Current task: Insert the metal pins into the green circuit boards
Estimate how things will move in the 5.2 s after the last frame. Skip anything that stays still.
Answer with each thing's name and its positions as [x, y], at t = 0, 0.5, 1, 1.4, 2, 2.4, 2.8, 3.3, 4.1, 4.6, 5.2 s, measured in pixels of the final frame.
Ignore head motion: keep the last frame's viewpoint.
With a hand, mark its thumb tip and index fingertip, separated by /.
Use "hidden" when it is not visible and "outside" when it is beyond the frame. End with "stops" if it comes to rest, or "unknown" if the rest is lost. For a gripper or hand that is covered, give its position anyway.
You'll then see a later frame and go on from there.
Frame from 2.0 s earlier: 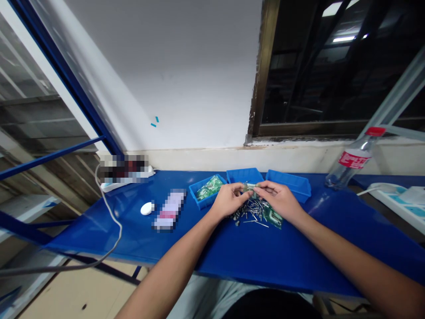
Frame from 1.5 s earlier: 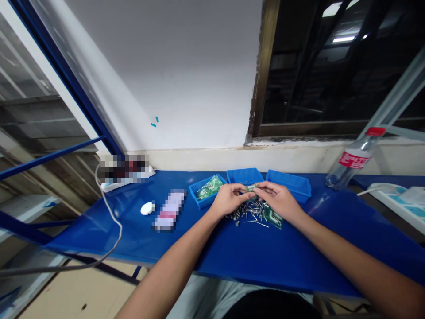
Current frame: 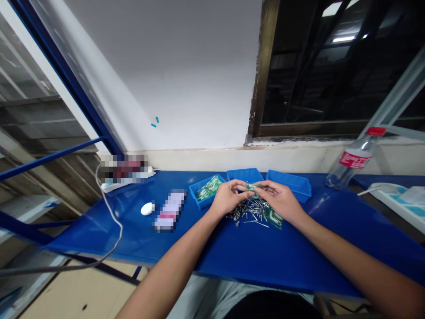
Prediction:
small green circuit board: [250, 188] [250, 188] [248, 188] [249, 186] [251, 186] [257, 182] [248, 186] [245, 186] [213, 184] stops
left hand: [257, 195]/[248, 188] [254, 194]/[249, 186] [257, 196]/[249, 187] [256, 194]/[250, 186] [254, 193]/[249, 184] [255, 190]/[248, 185] [253, 193]/[252, 189] [242, 190]/[247, 186] [214, 183]/[210, 186] [228, 185]/[223, 190] [249, 191]/[248, 197]
right hand: [256, 191]/[253, 187] [254, 194]/[253, 187] [255, 192]/[252, 187] [256, 190]/[254, 185] [255, 193]/[254, 187] [258, 188]/[260, 184] [255, 192]/[255, 183] [256, 189]/[255, 185] [251, 197]/[249, 198] [241, 206]/[237, 206] [246, 204]/[241, 206]

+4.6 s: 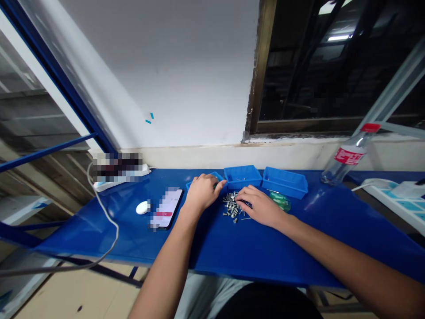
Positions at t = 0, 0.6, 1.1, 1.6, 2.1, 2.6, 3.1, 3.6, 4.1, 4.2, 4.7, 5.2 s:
left hand: [226, 182]/[221, 187] [247, 188]/[246, 194] [247, 185]/[246, 192] [246, 185]/[247, 189] [251, 195]/[254, 186] [246, 191]/[253, 189] [247, 192]/[252, 190] [251, 192]/[252, 193] [249, 192]/[249, 191] [248, 194]/[249, 192] [246, 194]/[248, 186] [249, 192]/[251, 191]
right hand: [239, 203]/[235, 204] [244, 202]/[239, 203] [242, 203]/[237, 204] [246, 201]/[244, 202] [254, 189]/[254, 186] [251, 191]/[253, 190] [251, 193]/[251, 189] stops

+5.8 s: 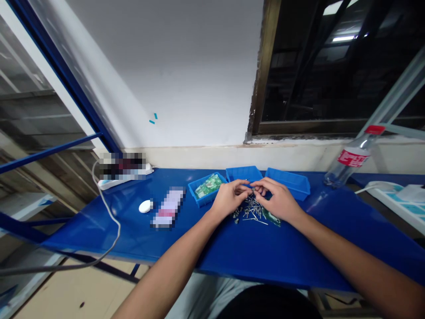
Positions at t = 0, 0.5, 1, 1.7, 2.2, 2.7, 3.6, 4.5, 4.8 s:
thin metal pin: [252, 187] [267, 180] hidden hidden hidden hidden hidden hidden hidden
thin metal pin: hidden hidden hidden hidden [250, 191] [254, 188] [252, 191] [261, 174] [259, 171]
left hand: [251, 194]/[252, 185] [257, 207]/[257, 201] [251, 202]/[254, 202] [244, 200]/[252, 199] [247, 193]/[248, 189] [252, 188]/[253, 185] [252, 196]/[252, 184] [249, 194]/[250, 192] [246, 194]/[250, 182]
right hand: [256, 192]/[251, 188] [274, 182]/[270, 182] [262, 185]/[260, 184] [255, 192]/[251, 192] [254, 193]/[251, 192] [258, 190]/[255, 186] [254, 190]/[255, 192] [260, 181]/[259, 183] [261, 179]/[261, 184]

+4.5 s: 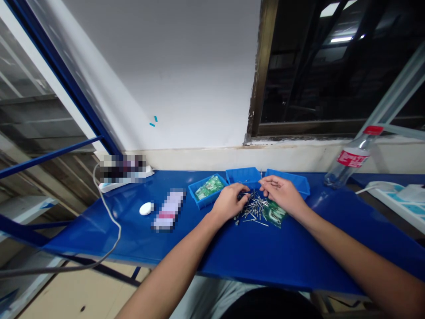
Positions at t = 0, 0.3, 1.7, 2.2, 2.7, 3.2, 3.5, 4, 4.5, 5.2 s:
thin metal pin: hidden hidden hidden [255, 191] [251, 195] [251, 191] [252, 187] [262, 174] hidden hidden
left hand: [250, 195]/[251, 193] [247, 195]/[250, 184] [250, 193]/[251, 181] [254, 193]/[253, 182] [252, 201]/[255, 181] [251, 189]/[247, 173] [253, 190]/[248, 174] [255, 205]/[255, 197] [251, 204]/[252, 198] [250, 198]/[252, 195]
right hand: [260, 182]/[259, 185] [261, 180]/[261, 185] [258, 195]/[251, 193] [255, 194]/[253, 193] [254, 196]/[255, 199] [254, 194]/[252, 199] [252, 194]/[251, 195] [261, 179]/[260, 182] [257, 193]/[250, 191] [256, 195]/[247, 193]

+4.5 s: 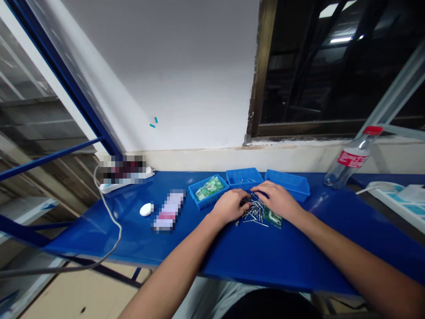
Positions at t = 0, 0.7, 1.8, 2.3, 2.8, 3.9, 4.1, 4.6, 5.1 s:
thin metal pin: hidden hidden [252, 191] [253, 192] [257, 190] [252, 192] [252, 193] [255, 179] hidden
left hand: [251, 204]/[252, 198] [250, 198]/[252, 196] [254, 199]/[249, 192] [251, 195]/[252, 189] [256, 193]/[254, 184] [254, 192]/[249, 177] [254, 192]/[249, 177] [248, 190]/[247, 181] [242, 183]/[243, 178]

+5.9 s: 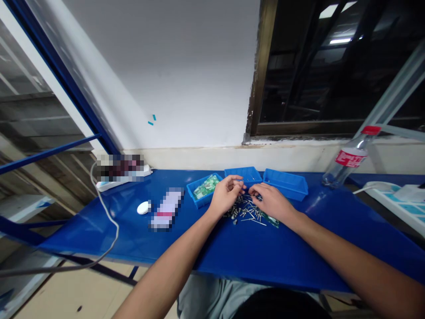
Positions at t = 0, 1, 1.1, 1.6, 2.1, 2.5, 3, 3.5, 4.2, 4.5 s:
thin metal pin: hidden [250, 188] [250, 188] [250, 192] [251, 192] [248, 192] [252, 190] [250, 185] [253, 179] hidden
left hand: [244, 183]/[244, 180] [253, 198]/[256, 189] [251, 194]/[254, 189] [250, 192]/[251, 192] [252, 192]/[248, 177] [248, 195]/[244, 174] [249, 193]/[249, 176] [250, 188]/[247, 175] [251, 204]/[253, 199] [243, 198]/[248, 198]
right hand: [254, 196]/[248, 196] [252, 190]/[252, 185] [253, 188]/[253, 186] [254, 193]/[253, 192] [254, 193]/[252, 191] [250, 193]/[250, 194] [254, 189]/[253, 193] [249, 193]/[249, 195] [255, 181]/[256, 187] [250, 197]/[245, 194]

